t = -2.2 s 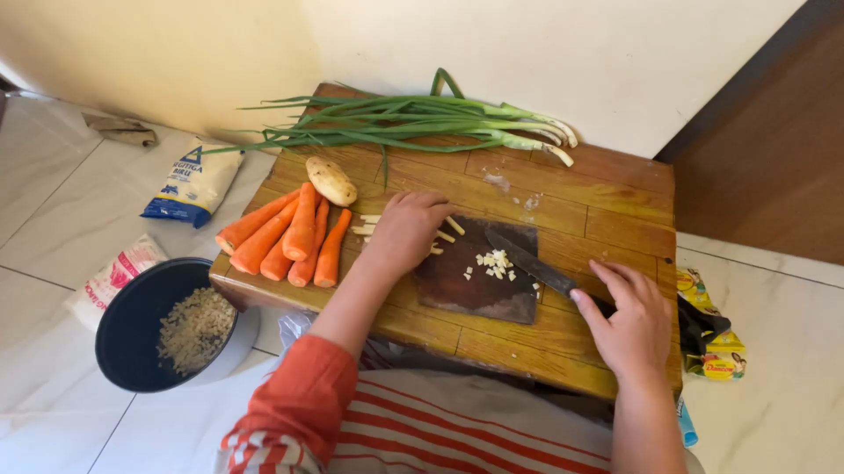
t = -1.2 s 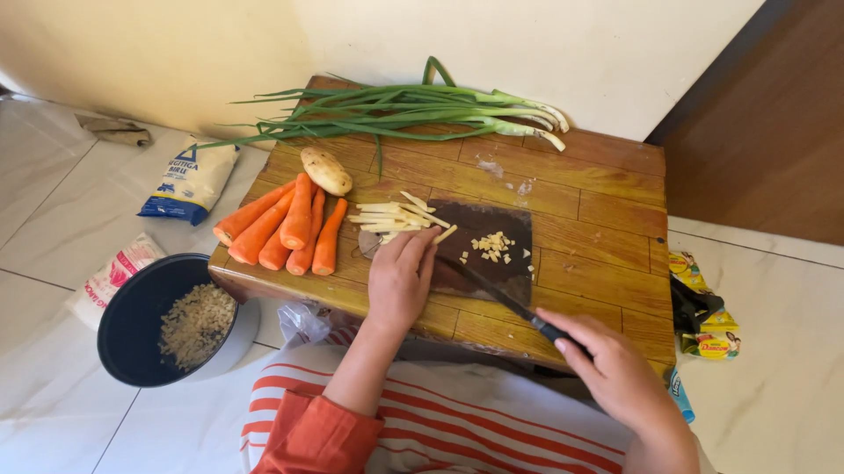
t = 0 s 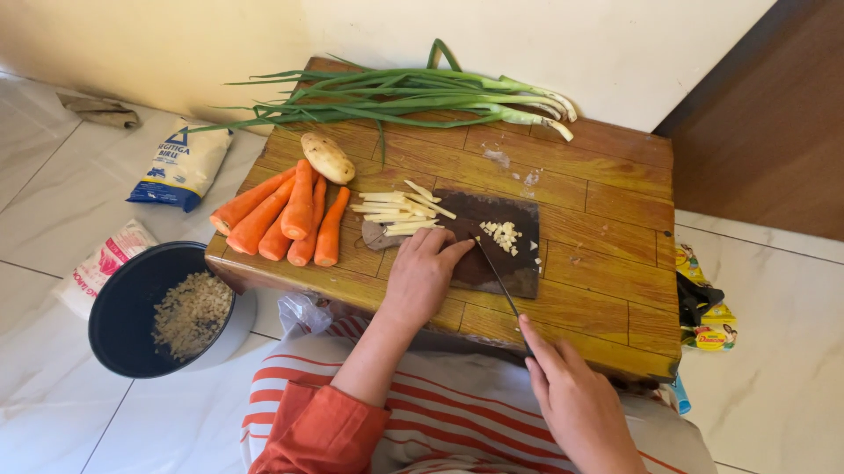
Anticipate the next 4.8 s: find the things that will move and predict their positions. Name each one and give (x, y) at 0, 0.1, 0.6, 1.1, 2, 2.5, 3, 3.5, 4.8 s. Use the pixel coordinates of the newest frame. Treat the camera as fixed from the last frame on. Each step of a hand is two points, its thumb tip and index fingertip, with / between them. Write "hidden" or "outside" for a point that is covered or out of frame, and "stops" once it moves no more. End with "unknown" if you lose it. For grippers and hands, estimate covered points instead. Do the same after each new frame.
black-handled kitchen knife: (509, 298) (511, 301) (506, 299) (507, 302) (497, 305) (498, 307) (501, 304) (499, 304) (491, 311)
left hand: (449, 259)/(468, 239) (448, 258)/(469, 239) (446, 258)/(465, 240) (447, 258)/(465, 242) (453, 251)/(459, 247) (456, 249)/(457, 245) (457, 251)/(454, 246) (454, 250)/(455, 246) (450, 250)/(448, 251)
right hand: (529, 366)/(522, 317) (537, 376)/(528, 323) (531, 370)/(521, 318) (535, 378)/(528, 326) (518, 373)/(511, 321) (524, 380)/(515, 329) (530, 380)/(523, 326) (526, 379)/(519, 326) (515, 377)/(507, 326)

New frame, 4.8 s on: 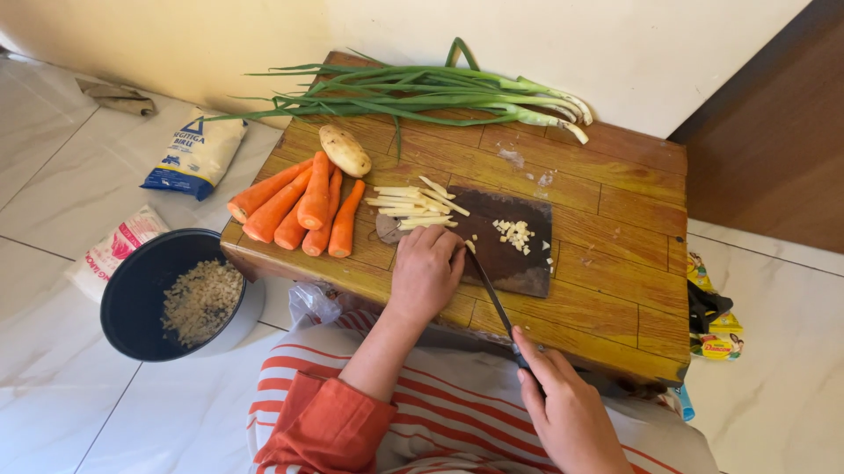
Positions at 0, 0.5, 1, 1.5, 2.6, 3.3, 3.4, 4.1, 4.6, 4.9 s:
black-handled kitchen knife: (500, 309) (503, 305) (548, 237) (564, 220) (543, 224) (544, 227) (546, 229) (543, 225) (544, 229) (549, 232)
small dark cutting board: (488, 242) (488, 241) (521, 185) (528, 180) stops
left hand: (460, 247)/(459, 248) (462, 289)/(463, 248) (499, 229)/(501, 194) (508, 184)/(509, 182) (508, 184)/(513, 178) (509, 181)/(507, 178) (509, 181)/(506, 179) (504, 184)/(507, 181) stops
right hand: (522, 375)/(515, 325) (532, 371)/(523, 321) (579, 291)/(564, 252) (586, 273)/(582, 233) (552, 274)/(551, 238) (555, 277)/(552, 241) (561, 284)/(557, 246) (557, 281)/(553, 245) (556, 279)/(550, 245) (564, 282)/(556, 245)

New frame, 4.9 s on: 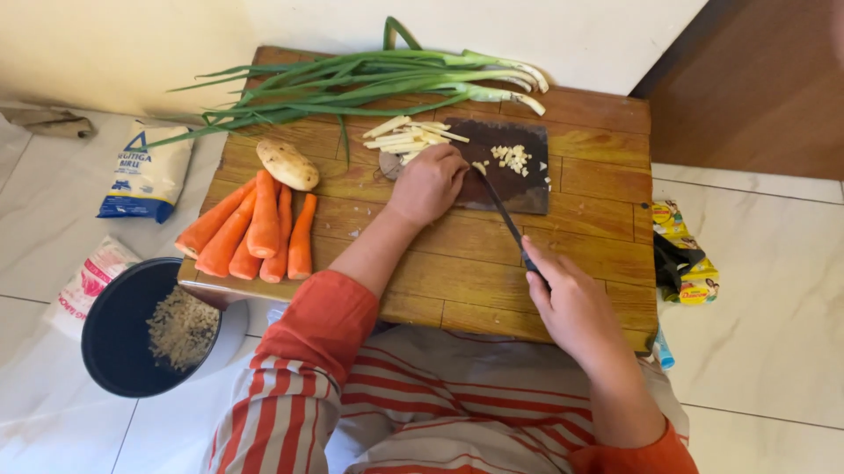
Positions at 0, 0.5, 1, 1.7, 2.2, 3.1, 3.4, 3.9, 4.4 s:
left hand: (465, 172)/(464, 170) (461, 169)/(461, 169) (459, 172)/(458, 169) (458, 171)/(456, 168) (460, 171)/(458, 167) (430, 159)/(432, 142) (431, 159)/(433, 145) (491, 178)/(490, 162) (471, 178)/(476, 174)

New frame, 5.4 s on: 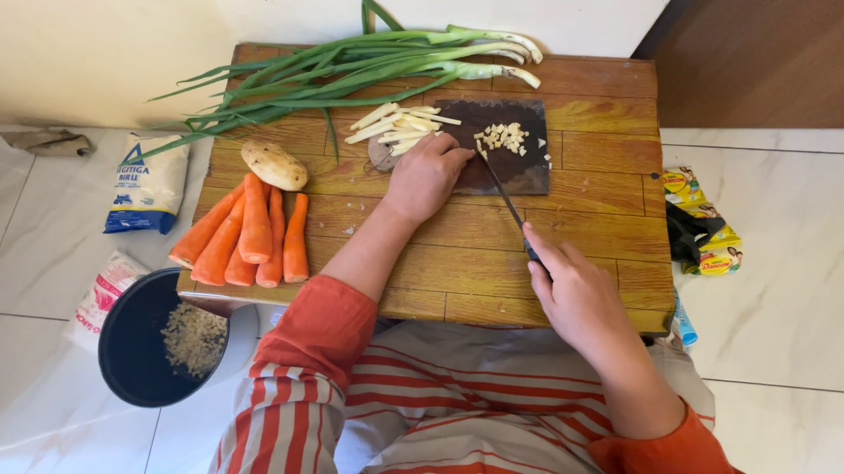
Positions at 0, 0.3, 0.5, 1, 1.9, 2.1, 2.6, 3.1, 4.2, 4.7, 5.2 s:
right hand: (534, 267)/(523, 230) (527, 264)/(516, 224) (535, 271)/(523, 232) (532, 270)/(518, 229) (525, 267)/(511, 227) (533, 272)/(519, 233) (528, 270)/(513, 228) (525, 270)/(511, 230) (529, 269)/(515, 229) (527, 261)/(513, 221) (539, 247)/(523, 211)

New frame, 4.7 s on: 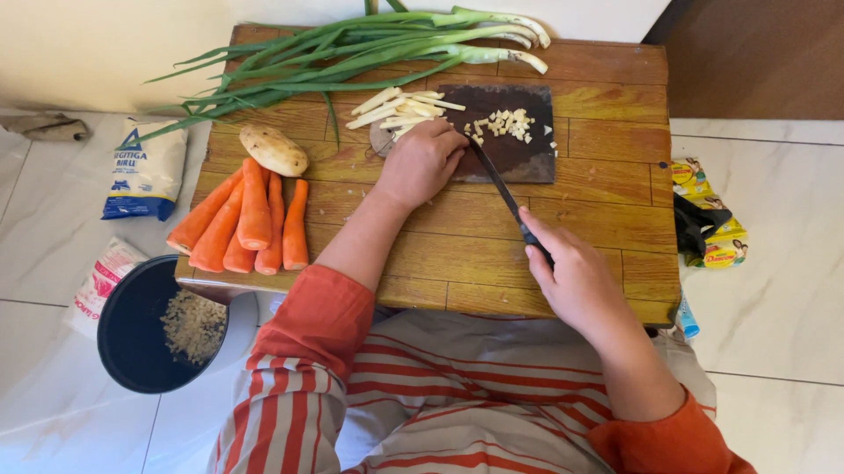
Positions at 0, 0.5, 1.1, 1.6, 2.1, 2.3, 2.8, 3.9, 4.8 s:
black-handled kitchen knife: (508, 198) (517, 182) (543, 162) (543, 164) (535, 165) (536, 166) (520, 184) (512, 194) (509, 195)
right hand: (530, 251)/(516, 209) (542, 237)/(527, 200) (594, 204)/(579, 174) (596, 206)/(569, 179) (587, 213)/(561, 187) (587, 210)/(562, 186) (548, 258)/(538, 211) (534, 262)/(526, 208) (529, 261)/(519, 209)

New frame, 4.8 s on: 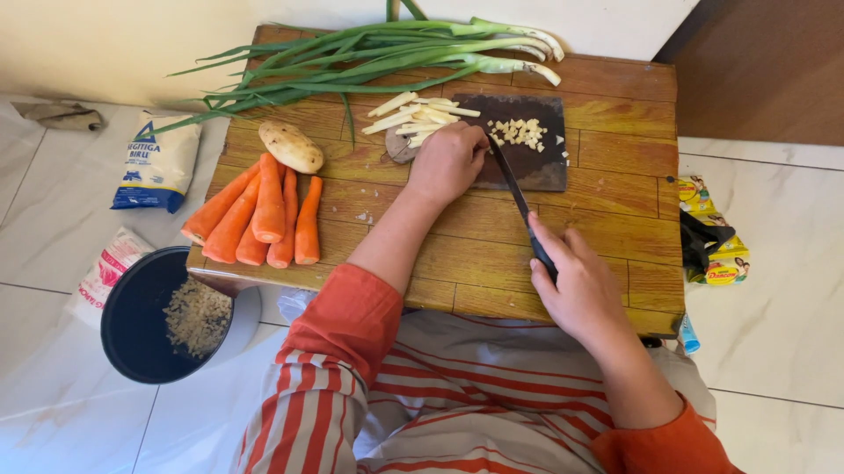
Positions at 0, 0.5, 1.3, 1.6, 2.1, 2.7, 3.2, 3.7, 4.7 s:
left hand: (480, 154)/(482, 149) (478, 150)/(477, 147) (479, 149)/(473, 147) (477, 150)/(472, 150) (476, 151)/(472, 149) (476, 148)/(473, 144) (446, 130)/(446, 121) (457, 136)/(457, 131) (479, 157)/(478, 154)
right hand: (537, 266)/(529, 215) (538, 280)/(531, 230) (542, 282)/(535, 230) (532, 276)/(524, 224) (538, 277)/(531, 226) (536, 282)/(528, 231) (529, 272)/(520, 223) (541, 263)/(537, 213) (540, 269)/(535, 219)

